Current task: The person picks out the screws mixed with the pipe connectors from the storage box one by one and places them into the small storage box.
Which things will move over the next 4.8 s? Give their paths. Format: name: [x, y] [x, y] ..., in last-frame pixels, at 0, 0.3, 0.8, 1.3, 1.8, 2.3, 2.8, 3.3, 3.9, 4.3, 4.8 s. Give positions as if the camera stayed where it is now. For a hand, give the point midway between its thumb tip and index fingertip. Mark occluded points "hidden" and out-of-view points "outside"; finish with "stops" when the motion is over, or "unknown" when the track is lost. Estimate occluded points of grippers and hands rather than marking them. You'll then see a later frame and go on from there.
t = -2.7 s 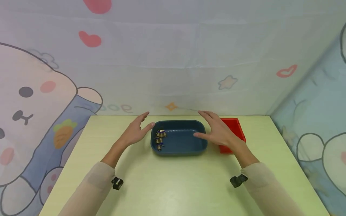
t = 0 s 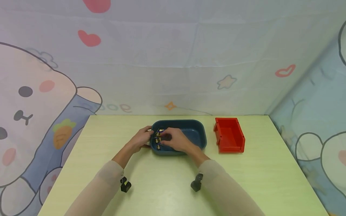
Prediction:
small dark screw: hidden hidden hidden hidden hidden hidden hidden hidden [168, 142] [175, 140] [180, 137]
right hand: [160, 137] [160, 139] [159, 141] [160, 142] [161, 143] [162, 142] [162, 142] [163, 142] [170, 140] [176, 138] [181, 135]

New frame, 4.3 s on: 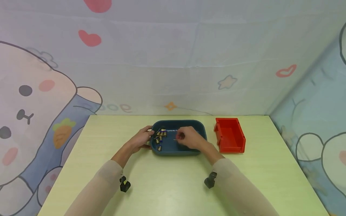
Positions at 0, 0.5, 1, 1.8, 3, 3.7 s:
small dark screw: [175, 140] [180, 137] [181, 135] [190, 130] [208, 124] [218, 123]
right hand: [176, 138] [181, 135] [181, 134] [190, 130] [207, 124] [216, 123]

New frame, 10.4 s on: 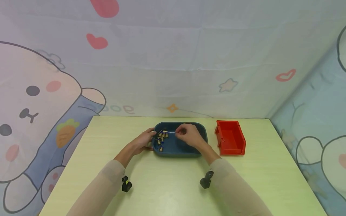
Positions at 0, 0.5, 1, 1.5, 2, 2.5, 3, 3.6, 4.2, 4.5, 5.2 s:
right hand: [174, 133] [169, 135] [165, 136] [163, 137] [161, 139] [161, 142] [162, 141] stops

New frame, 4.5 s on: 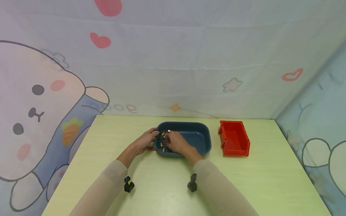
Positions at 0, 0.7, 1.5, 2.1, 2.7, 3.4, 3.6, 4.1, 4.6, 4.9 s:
small dark screw: hidden hidden [172, 138] [179, 136] [186, 135] [191, 136] [192, 135] [198, 132] [206, 127] [211, 126]
right hand: [166, 141] [167, 140] [173, 135] [179, 135] [186, 135] [191, 136] [191, 135] [197, 132] [205, 127] [210, 126]

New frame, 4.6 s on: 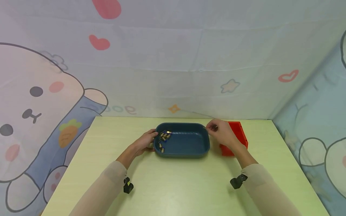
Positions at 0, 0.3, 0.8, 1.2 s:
small dark screw: [205, 127] [210, 126] [218, 125] [222, 125]
right hand: [204, 128] [209, 126] [217, 125] [221, 124]

